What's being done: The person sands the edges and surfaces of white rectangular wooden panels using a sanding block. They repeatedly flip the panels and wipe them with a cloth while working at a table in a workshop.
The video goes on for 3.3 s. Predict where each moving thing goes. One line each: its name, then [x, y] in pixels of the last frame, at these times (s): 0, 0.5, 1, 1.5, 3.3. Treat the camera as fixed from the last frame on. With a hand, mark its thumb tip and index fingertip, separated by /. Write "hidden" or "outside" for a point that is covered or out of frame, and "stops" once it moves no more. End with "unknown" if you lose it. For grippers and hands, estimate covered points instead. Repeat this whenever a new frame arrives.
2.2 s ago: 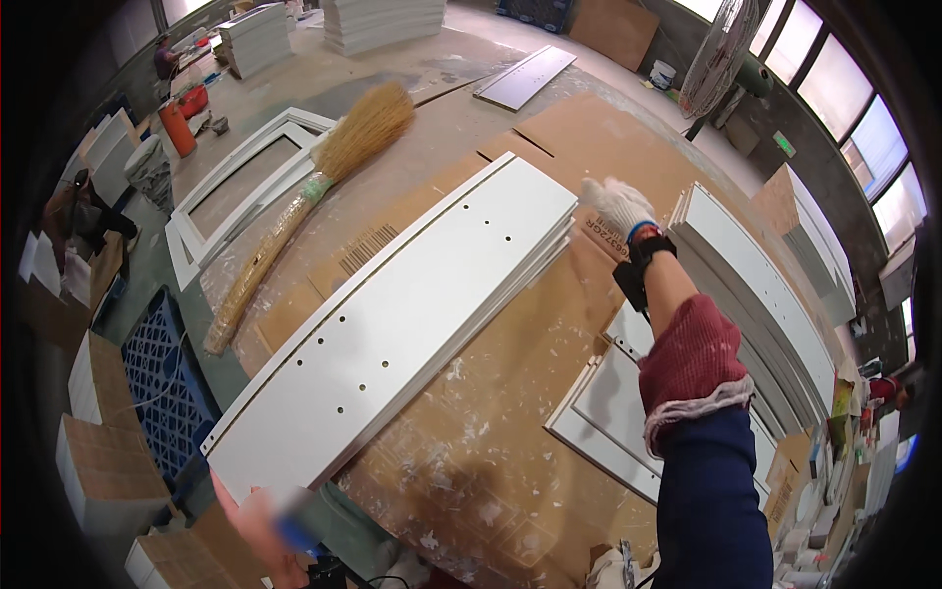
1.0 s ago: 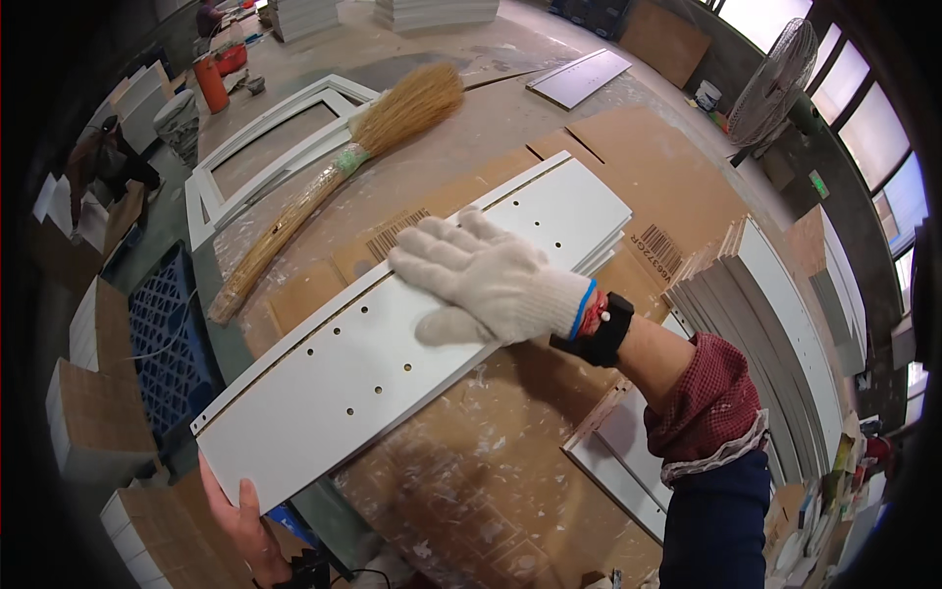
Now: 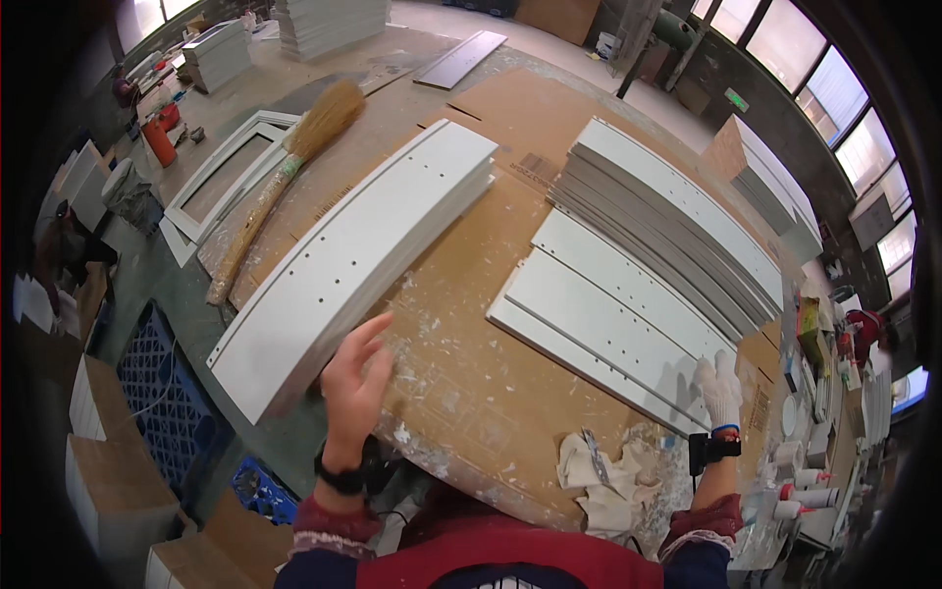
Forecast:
white drilled wooden panel: [603, 339] [603, 354] [554, 381] [486, 404] [534, 407]
left hand: [385, 353]/[382, 318] [521, 295]/[502, 283] [415, 384]/[405, 382] [361, 468]/[367, 450] [436, 470]/[448, 459]
right hand: [703, 360]/[717, 357] [714, 390]/[727, 396] [683, 373]/[703, 360] [563, 363]/[583, 324] [191, 331]/[169, 325]

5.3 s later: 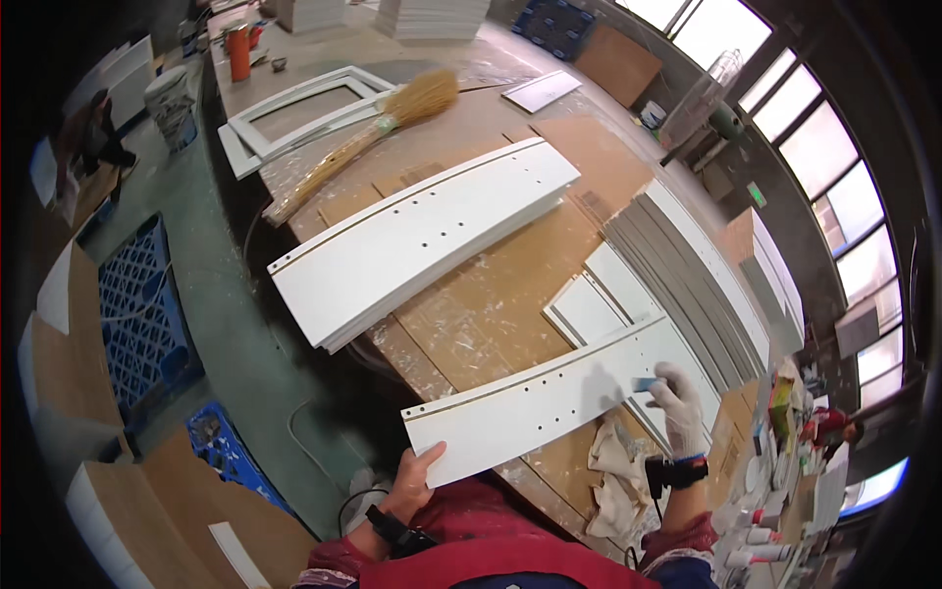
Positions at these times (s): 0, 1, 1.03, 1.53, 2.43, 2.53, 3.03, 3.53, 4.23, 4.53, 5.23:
white drilled wooden panel: [556, 398] [559, 386] [559, 384] [576, 390] [574, 397] [576, 396] [577, 391] [575, 392] [573, 388] [568, 387] [492, 408]
small blue sanding block: [645, 386] [672, 466] stops
thin metal blade: [626, 439] [626, 439] [628, 432] hidden hidden hidden hidden [418, 457] [526, 415] [483, 486] [623, 355]
left hand: [441, 444]/[445, 431] [460, 458]/[460, 440] [463, 459]/[462, 440] [478, 466]/[476, 443] [493, 482]/[495, 444] [497, 479]/[499, 443] [496, 485]/[499, 450] [480, 472]/[487, 444] [422, 433]/[491, 430] [421, 434]/[483, 432] [370, 487]/[381, 478]
right hand: [655, 387]/[656, 371] [622, 449]/[630, 435] [621, 447]/[629, 433] [618, 442]/[621, 436] [543, 391]/[537, 375] [498, 431]/[490, 419] [468, 454]/[464, 446] [442, 468]/[440, 460] [538, 427]/[540, 430] [498, 501]/[496, 493] [624, 373]/[622, 369]

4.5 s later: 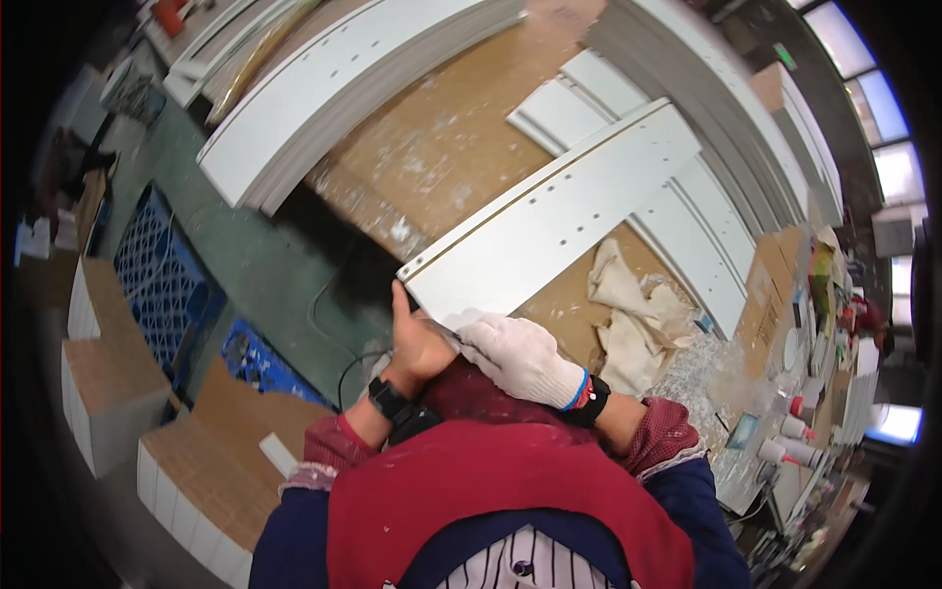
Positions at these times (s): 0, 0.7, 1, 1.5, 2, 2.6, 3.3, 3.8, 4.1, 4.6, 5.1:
white drilled wooden panel: [559, 209] [490, 250] [482, 255] [477, 254] [488, 249] [491, 249] [491, 246] [515, 240] [520, 246] [520, 252] [513, 259]
thin metal blade: [446, 333] [619, 173] [680, 167] [595, 154] [661, 123] [692, 149] [567, 150] [621, 147] [649, 147] [687, 148] [518, 181]
left hand: [390, 281]/[466, 272] [358, 353]/[375, 343] [349, 354]/[367, 346] [344, 349]/[354, 339] [351, 348]/[358, 337] [350, 351]/[359, 338] [356, 350]/[364, 337] [375, 349]/[382, 332] [388, 350]/[389, 332] [391, 350]/[392, 332] [404, 355]/[405, 334]
right hand: [477, 353]/[473, 343] [635, 197]/[631, 192] [686, 187]/[686, 187] [618, 187]/[615, 176] [667, 142]/[667, 145] [694, 164]/[696, 168] [590, 187]/[581, 177] [437, 287]/[433, 278] [438, 269]/[434, 263] [694, 154]/[697, 155] [541, 198]/[538, 192]

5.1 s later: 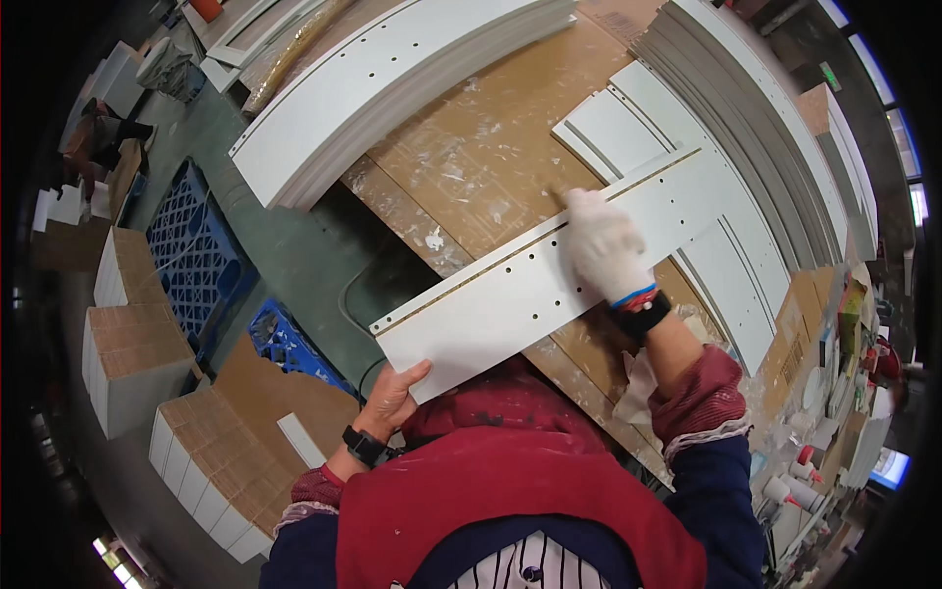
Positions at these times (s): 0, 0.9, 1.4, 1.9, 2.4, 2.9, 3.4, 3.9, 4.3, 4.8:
white drilled wooden panel: [548, 275] [554, 271] [545, 251] [532, 241] [526, 233] [526, 242] [524, 247] [533, 244] [561, 262] [582, 248]
small blue sanding block: [731, 357] [731, 357] [731, 357] [723, 353] [753, 288] [734, 212] [731, 212] [733, 204] [669, 196] [395, 282]
thin metal blade: [559, 197] [361, 360] [613, 349] [615, 364] [615, 364] [615, 364] [615, 364] [615, 364] [615, 364] hidden
left hand: [428, 362]/[432, 339] [435, 370]/[443, 340] [411, 333]/[422, 317] [390, 320]/[406, 314] [384, 325]/[401, 321] [381, 333]/[396, 328] [382, 338]/[394, 330] [389, 337]/[398, 328] [431, 332]/[440, 318] [467, 314]/[473, 297]
right hand: [581, 216]/[578, 210] [404, 367]/[401, 357] [621, 374]/[624, 365] [719, 368]/[733, 352] [760, 303]/[763, 286] [742, 207]/[742, 204] [747, 205]/[742, 206] [748, 194]/[745, 191] [679, 197]/[671, 169] [400, 277]/[372, 278]

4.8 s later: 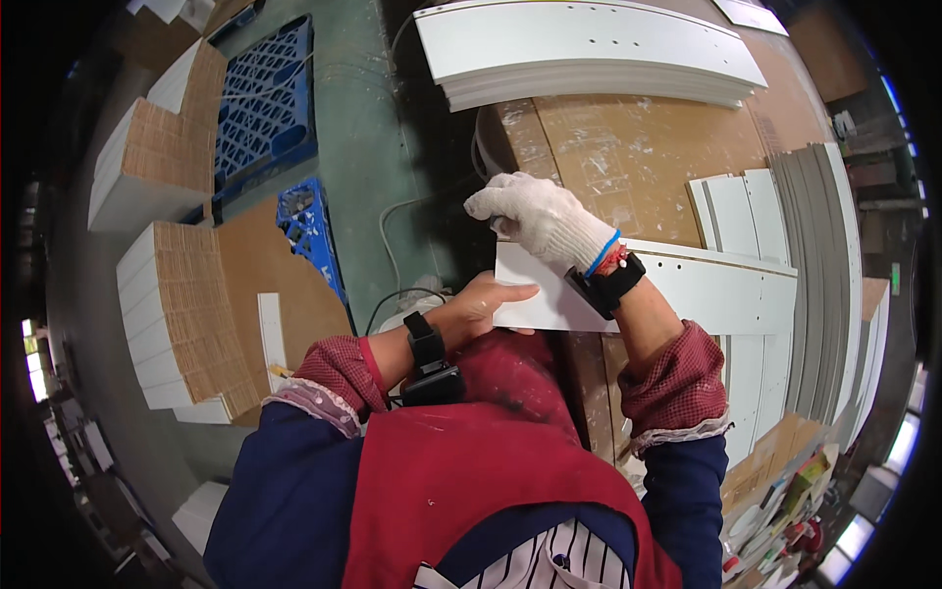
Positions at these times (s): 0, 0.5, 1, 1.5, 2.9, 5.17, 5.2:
white drilled wooden panel: [662, 290] [668, 293] [673, 295] [689, 296] [683, 294] [665, 286] [666, 286]
small blue sanding block: [496, 224] [495, 226] [493, 228] [492, 230] hidden [565, 236] [566, 238]
right hand: [505, 222]/[481, 208] [497, 212]/[473, 201] [493, 227]/[465, 218] [505, 228]/[471, 219] [507, 230]/[478, 222] [578, 244]/[559, 223] [586, 243]/[565, 222]

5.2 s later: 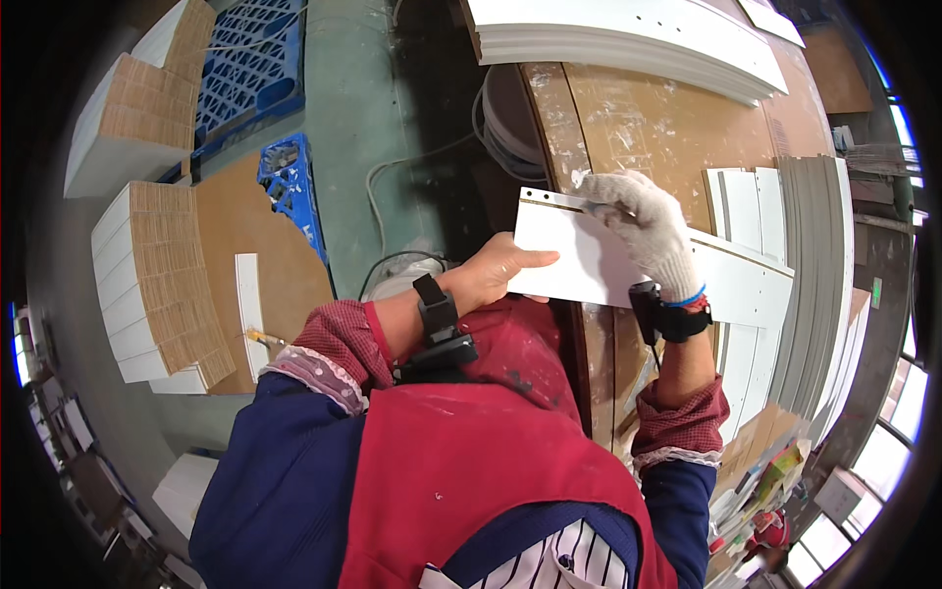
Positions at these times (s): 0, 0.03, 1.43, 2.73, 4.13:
white drilled wooden panel: [680, 268] [681, 268] [675, 268] [690, 232] [650, 245]
small blue sanding block: [592, 208] [592, 210] hidden [679, 443] [686, 449]
cream wiping cloth: [637, 450] [637, 450] [637, 450] [637, 450] [700, 386]
left hand: [557, 255]/[561, 245] [557, 255]/[561, 245] [518, 246]/[531, 234] [536, 231]/[544, 214] [513, 255]/[521, 242]
right hand: [604, 217]/[588, 193] [611, 217]/[594, 193] [562, 221]/[556, 205] [687, 454]/[692, 447] [658, 393]/[689, 378]

